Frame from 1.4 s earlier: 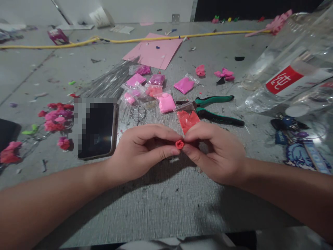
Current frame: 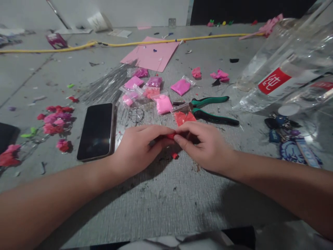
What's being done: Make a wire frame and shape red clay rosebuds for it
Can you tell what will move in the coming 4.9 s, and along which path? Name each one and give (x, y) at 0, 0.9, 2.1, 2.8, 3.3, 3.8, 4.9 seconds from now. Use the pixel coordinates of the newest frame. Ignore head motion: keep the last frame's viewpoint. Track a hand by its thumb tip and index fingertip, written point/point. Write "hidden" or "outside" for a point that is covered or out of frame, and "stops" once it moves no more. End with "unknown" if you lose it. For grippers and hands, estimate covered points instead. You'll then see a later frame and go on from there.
red clay rosebud: (175, 156) (175, 156) (175, 156) (175, 156) (175, 156) hidden (176, 140)
left hand: (171, 140)/(176, 136) (166, 137)/(171, 136) (175, 145)/(172, 148) (173, 155)/(169, 156) (175, 147)/(169, 150) (168, 159)/(177, 155) (177, 146)/(177, 145)
right hand: (175, 139)/(173, 139) (182, 124)/(183, 135) (177, 148)/(169, 146) (173, 152)/(171, 153) (174, 145)/(175, 139) (207, 133)/(189, 145) (189, 157)/(188, 161)

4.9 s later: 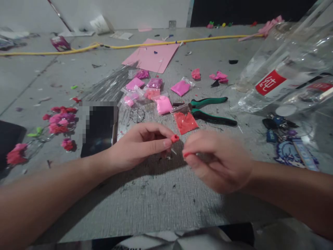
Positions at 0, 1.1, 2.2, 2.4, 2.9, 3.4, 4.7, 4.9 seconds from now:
red clay rosebud: (175, 139) (178, 148) (177, 150) (177, 151) (177, 154) (178, 155) (177, 152) (176, 152)
left hand: (176, 145)/(176, 144) (180, 155)/(183, 150) (178, 158)/(182, 152) (178, 159)/(181, 153) (178, 163)/(179, 157) (179, 166)/(182, 159) (177, 163)/(185, 156) (179, 162)/(183, 157)
right hand: (187, 155)/(186, 158) (183, 156)/(182, 158) (182, 157)/(184, 162) (182, 157)/(185, 162) (184, 158)/(186, 162) (183, 160)/(186, 163) (175, 159)/(187, 155) (175, 162)/(186, 157)

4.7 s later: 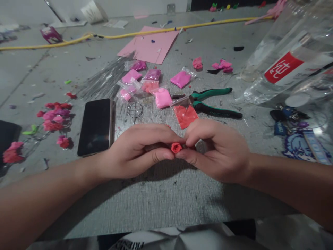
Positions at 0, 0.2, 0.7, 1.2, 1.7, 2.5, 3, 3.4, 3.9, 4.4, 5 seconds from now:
red clay rosebud: (176, 148) (176, 148) (175, 147) (175, 142) (173, 138) (171, 133) (170, 131) (175, 130) (173, 134) (175, 133) (178, 141)
round wire frame: (135, 110) (135, 110) (135, 110) (135, 110) (135, 110) (135, 110) (135, 110) (134, 118) (132, 126) (157, 156) (156, 160)
left hand: (177, 159)/(185, 152) (179, 158)/(183, 153) (176, 156)/(183, 150) (176, 150)/(183, 147) (175, 148)/(183, 132) (169, 139)/(170, 135) (175, 138)/(177, 134) (147, 121)/(165, 118) (141, 132)/(143, 126) (156, 152)/(153, 146) (167, 130)/(166, 130)
right hand: (175, 156)/(187, 151) (174, 159)/(187, 153) (176, 154)/(187, 150) (176, 149)/(185, 147) (176, 145)/(177, 141) (182, 122)/(187, 119) (174, 145)/(171, 132) (175, 136)/(172, 130) (173, 139)/(171, 133) (174, 137)/(174, 134) (179, 131)/(177, 128)

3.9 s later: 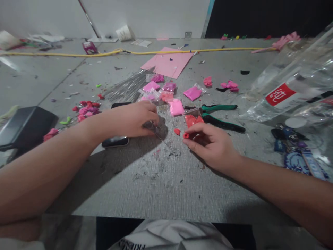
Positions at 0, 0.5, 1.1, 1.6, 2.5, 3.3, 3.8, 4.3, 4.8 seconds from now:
red clay rosebud: (186, 136) (186, 136) (189, 142) stops
round wire frame: (152, 126) (170, 153) (169, 157) (169, 157) (169, 155) (175, 149) (176, 147) stops
small lump of red clay: (177, 131) (177, 131) (178, 131) (170, 129) (155, 125) stops
left hand: (155, 133)/(157, 128) (167, 152)/(164, 146) (180, 133)/(178, 134) (177, 139)/(186, 142) (162, 157)/(162, 154) (187, 143)/(181, 151) (190, 151)/(187, 154) (187, 145)/(185, 140) (189, 140)/(189, 138)
right hand: (184, 141)/(184, 136) (185, 140)/(184, 138) (190, 135)/(189, 133) (186, 140)/(183, 141) (181, 158)/(180, 161) (191, 145)/(183, 139) (191, 144)/(188, 146) (196, 141)/(187, 142) (196, 141)/(188, 141)

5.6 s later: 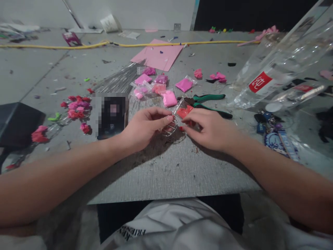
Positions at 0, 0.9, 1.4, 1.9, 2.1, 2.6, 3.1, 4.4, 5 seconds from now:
red clay rosebud: (182, 128) (177, 123) (177, 123) (176, 122) (178, 126) (180, 125) (181, 127) (180, 124) (178, 125)
round wire frame: (169, 127) (172, 133) (172, 132) (176, 134) (176, 136) (176, 135) stops
left hand: (176, 118)/(171, 116) (179, 127)/(180, 122) (179, 128)/(180, 120) (180, 129)/(179, 122) (181, 132)/(180, 125) (180, 131)/(182, 123) (180, 130)/(186, 123) (180, 129)/(183, 117) (181, 132)/(181, 126)
right hand: (184, 127)/(184, 126) (180, 125)/(176, 125) (181, 128)/(175, 120) (184, 127)/(179, 125) (183, 129)/(180, 127) (183, 128)/(182, 127) (182, 124)/(183, 123) (185, 121)/(184, 118) (183, 124)/(184, 124)

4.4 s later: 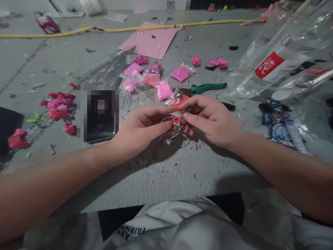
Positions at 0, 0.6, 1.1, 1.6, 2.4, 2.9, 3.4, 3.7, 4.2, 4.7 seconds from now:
red clay rosebud: (176, 120) (173, 122) (173, 134) (172, 134) (172, 134) (172, 134) (170, 119) (176, 116) (174, 117) (177, 118)
round wire frame: (170, 128) (170, 131) (169, 141) (166, 141) (166, 141) (166, 141) (172, 130) (177, 127) stops
left hand: (176, 126)/(179, 112) (178, 129)/(178, 122) (154, 130)/(157, 123) unknown
right hand: (182, 116)/(180, 113) (180, 120)/(180, 120) (180, 132)/(177, 133) (181, 125)/(177, 124) (180, 119)/(181, 123) (189, 97)/(190, 109) (186, 101)/(188, 109) (174, 116)/(181, 113) (176, 121)/(179, 120) (173, 126)/(178, 118)

